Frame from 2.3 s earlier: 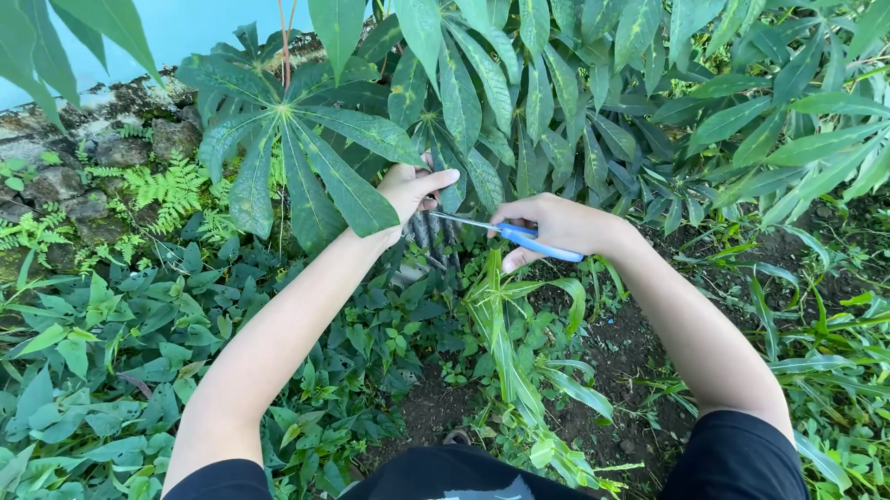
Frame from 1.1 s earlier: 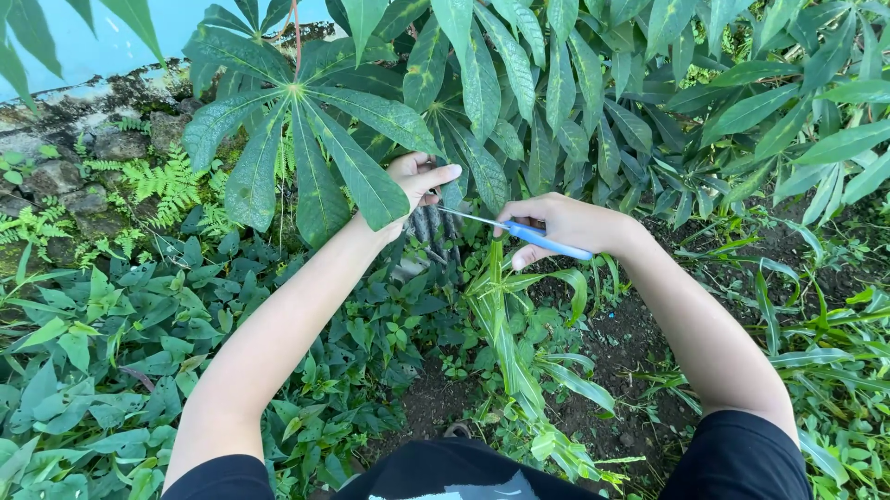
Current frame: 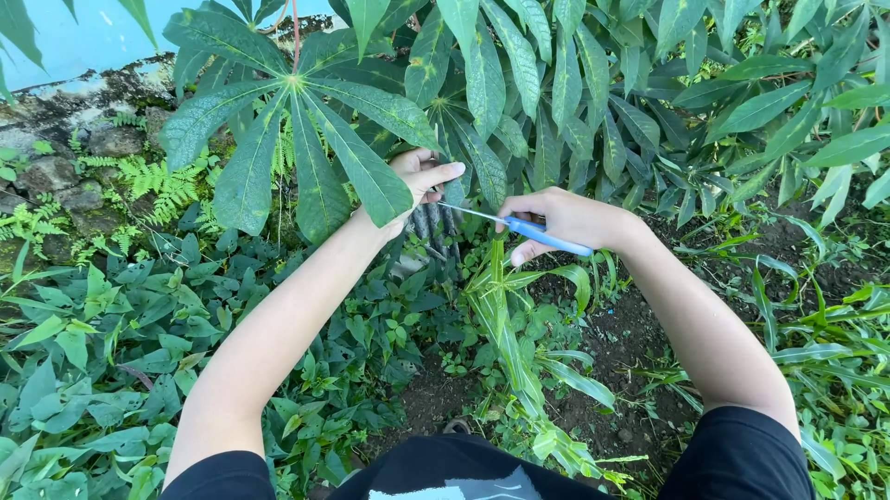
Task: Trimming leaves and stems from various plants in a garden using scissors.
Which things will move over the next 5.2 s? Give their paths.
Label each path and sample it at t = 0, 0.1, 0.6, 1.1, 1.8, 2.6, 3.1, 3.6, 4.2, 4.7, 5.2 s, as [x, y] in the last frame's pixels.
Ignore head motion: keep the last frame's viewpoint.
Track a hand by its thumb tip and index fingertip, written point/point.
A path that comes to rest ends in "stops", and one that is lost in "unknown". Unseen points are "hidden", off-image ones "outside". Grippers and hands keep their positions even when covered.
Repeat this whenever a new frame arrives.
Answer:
blue-handled scissors: [520, 226] [519, 225] [523, 225] [526, 229] [525, 230] [533, 229] [531, 234] [531, 237] [532, 236] [556, 265] [623, 358]
left hand: [461, 167]/[451, 170] [464, 166]/[453, 167] [472, 162]/[457, 155] [473, 163]/[457, 162] [473, 169]/[462, 167] [478, 187]/[469, 181] [476, 188]/[467, 184] [476, 182]/[467, 178] [473, 183]/[467, 180] [399, 189]/[425, 204] [375, 298]/[395, 267]
right hand: [510, 268]/[502, 234] [508, 266]/[500, 233] [512, 260]/[509, 231] [515, 269]/[509, 233] [511, 260]/[510, 236] [523, 270]/[514, 239] [520, 273]/[513, 242] [522, 279]/[513, 244] [517, 273]/[515, 245] [538, 292]/[538, 267] [601, 349]/[601, 333]

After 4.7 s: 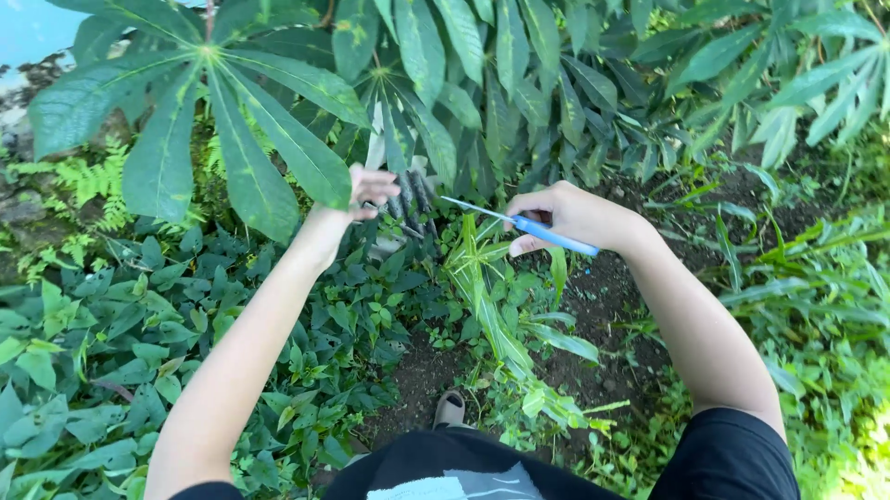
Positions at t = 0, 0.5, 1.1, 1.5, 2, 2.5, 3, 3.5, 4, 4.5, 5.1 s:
blue-handled scissors: [528, 226] [600, 311] outside outside outside outside outside outside outside outside outside
left hand: [361, 164]/[391, 177] [350, 279]/[368, 246] [443, 346]/[467, 321] [523, 402]/[540, 386] [551, 392]/[561, 385] [486, 383]/[501, 382] [538, 373]/[546, 369] [535, 367]/[546, 369] [605, 392]/[609, 390] [598, 357]/[599, 365] [611, 363]/[611, 382]
right hand: [513, 255]/[511, 230] [579, 305]/[578, 289] outside/[663, 481] outside/[683, 486] outside outside outside outside outside outside outside

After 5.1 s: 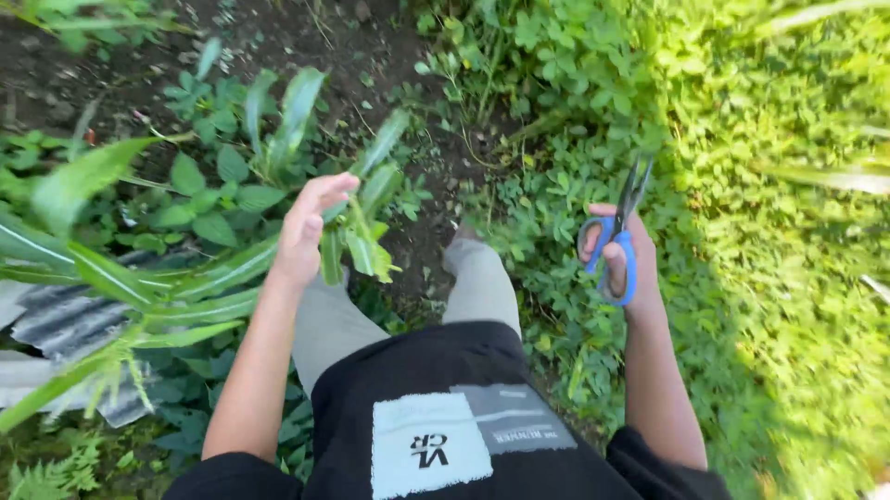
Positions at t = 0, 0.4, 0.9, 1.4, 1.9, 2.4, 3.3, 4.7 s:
blue-handled scissors: [616, 236] [576, 250] [544, 230] [511, 227] [488, 202] [482, 166] [488, 152] [472, 166]
left hand: [309, 214]/[343, 173] [314, 194]/[355, 161] [370, 208]/[381, 202] [383, 228]/[389, 217] [393, 196]/[397, 193] [414, 166]/[418, 162] [412, 157]/[417, 157] [401, 169]/[407, 169]
right hand: [607, 247]/[596, 209] [571, 268]/[562, 216] [523, 252]/[520, 202] [489, 249]/[488, 208] [469, 241]/[467, 183] [464, 201]/[462, 147] [468, 192]/[471, 138] [454, 194]/[462, 159]

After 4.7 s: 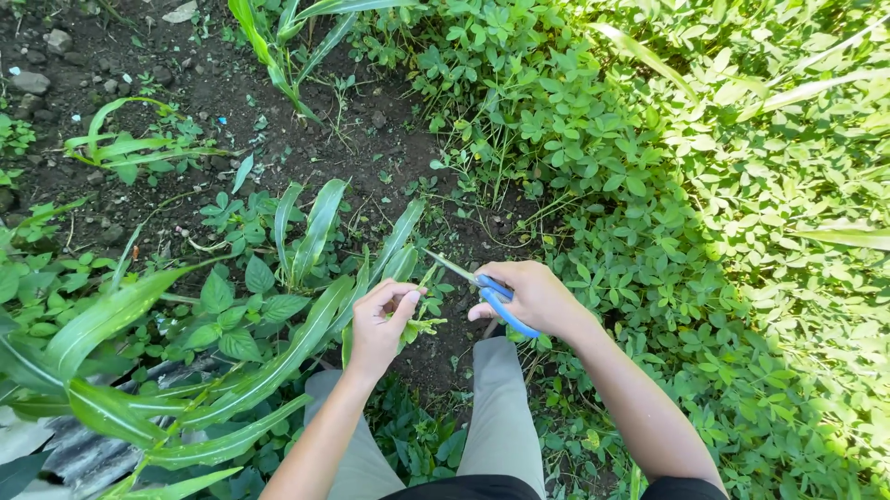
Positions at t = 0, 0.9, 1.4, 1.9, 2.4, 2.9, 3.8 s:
blue-handled scissors: [488, 290] [484, 290] [489, 294] [497, 283] [523, 294] [523, 316] [510, 301]
left hand: [416, 297]/[422, 295] [415, 296]/[420, 293] [416, 293]/[423, 289] [373, 296]/[375, 274] [420, 274]/[419, 274] [429, 289]/[419, 309] [434, 299]/[423, 317]
right hand: [471, 322]/[477, 282] [466, 325]/[479, 283] [471, 341]/[479, 278] [473, 310]/[492, 277] [498, 320]/[517, 289] [498, 357]/[510, 306] [490, 339]/[500, 289]

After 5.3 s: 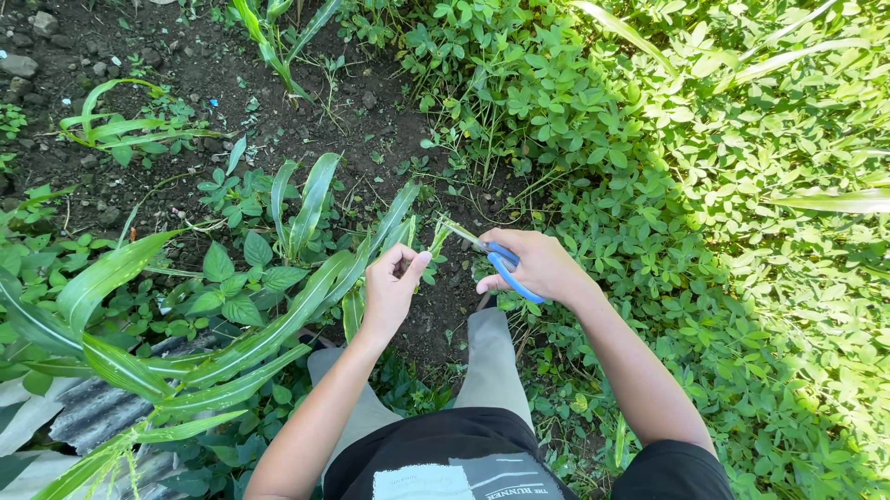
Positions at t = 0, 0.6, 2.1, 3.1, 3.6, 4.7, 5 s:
blue-handled scissors: [494, 256] [487, 262] [494, 266] [486, 271] [478, 272] [485, 281] [487, 275]
left hand: [427, 256]/[417, 272] [422, 260]/[415, 276] [424, 274]/[418, 284] [433, 291]/[424, 294] [432, 293]/[423, 295] [430, 301]/[422, 304] [411, 298]/[414, 301]
right hand: [477, 293]/[482, 245] [467, 288]/[469, 255] [478, 303]/[479, 260] [472, 310]/[473, 266] [464, 298]/[469, 271] [469, 307]/[475, 284] [470, 296]/[473, 276]

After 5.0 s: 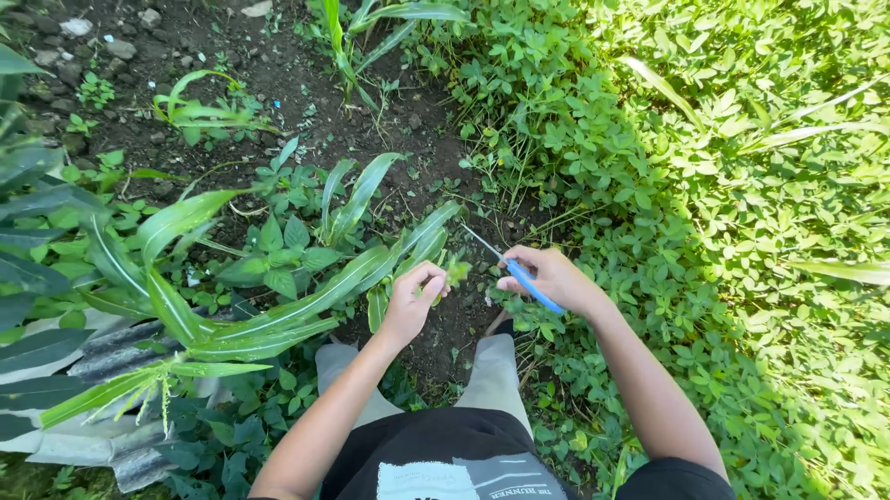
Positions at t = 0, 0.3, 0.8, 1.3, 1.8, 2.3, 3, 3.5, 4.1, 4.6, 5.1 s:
blue-handled scissors: [516, 271] [554, 285] [670, 289] [804, 300] [795, 233] [666, 121] [551, 92] [488, 9] outside outside outside
left hand: [443, 282]/[444, 288] [413, 277]/[437, 265] [528, 254]/[514, 210] [681, 230]/[642, 178] [595, 218]/[551, 145] [362, 327]/[312, 255] [254, 371]/[201, 313] [216, 290]/[164, 258] [273, 22]/outside outside outside
right hand: [498, 286]/[503, 271] [539, 299]/[537, 281] [657, 288]/[660, 269] [797, 295]/[829, 276] [793, 224]/[818, 198] [658, 120]/[669, 74] [539, 99]/[537, 52] [477, 20]/outside outside outside outside

